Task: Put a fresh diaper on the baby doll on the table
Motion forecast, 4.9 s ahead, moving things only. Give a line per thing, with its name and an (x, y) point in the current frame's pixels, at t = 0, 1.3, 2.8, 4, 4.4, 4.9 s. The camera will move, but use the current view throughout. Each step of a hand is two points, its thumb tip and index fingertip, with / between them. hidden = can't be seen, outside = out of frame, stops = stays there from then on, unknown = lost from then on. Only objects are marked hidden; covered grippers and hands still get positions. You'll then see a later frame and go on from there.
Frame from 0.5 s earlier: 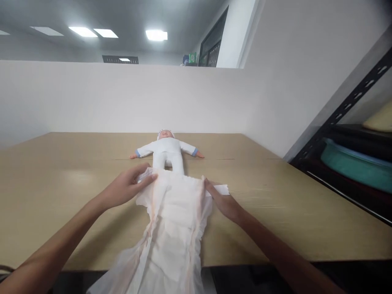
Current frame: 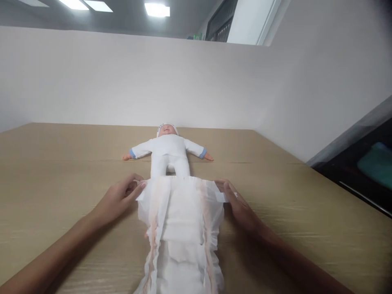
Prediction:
baby doll in white onesie: (169, 155) (169, 155) (170, 158) (200, 152) (190, 150) (182, 148)
white disposable diaper: (182, 237) (169, 259) (173, 270) (166, 200) (166, 204) (167, 207)
left hand: (145, 185)/(143, 188) (161, 190)/(167, 178) (173, 207)/(184, 202) (192, 156)/(206, 139) (189, 158)/(205, 140) (188, 159)/(206, 137)

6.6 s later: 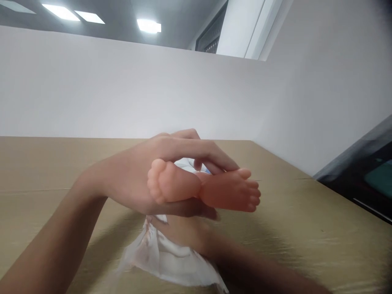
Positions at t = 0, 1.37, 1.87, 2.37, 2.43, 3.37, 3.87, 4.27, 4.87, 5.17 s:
baby doll in white onesie: (189, 173) (188, 173) (187, 172) (187, 174) (188, 171) (187, 172) (186, 171) (186, 171) (183, 170) (179, 173)
white disposable diaper: (168, 252) hidden (172, 249) (175, 246) (177, 238) (188, 223) (168, 235) (167, 246) (164, 251) (161, 239)
left hand: (215, 217)/(242, 186) (213, 217)/(240, 179) (209, 218)/(239, 180) (214, 214)/(236, 173) (213, 212)/(234, 171) (214, 207)/(231, 166) (208, 200)/(234, 167) (210, 202)/(234, 168) (211, 201)/(233, 167) (197, 203)/(217, 163)

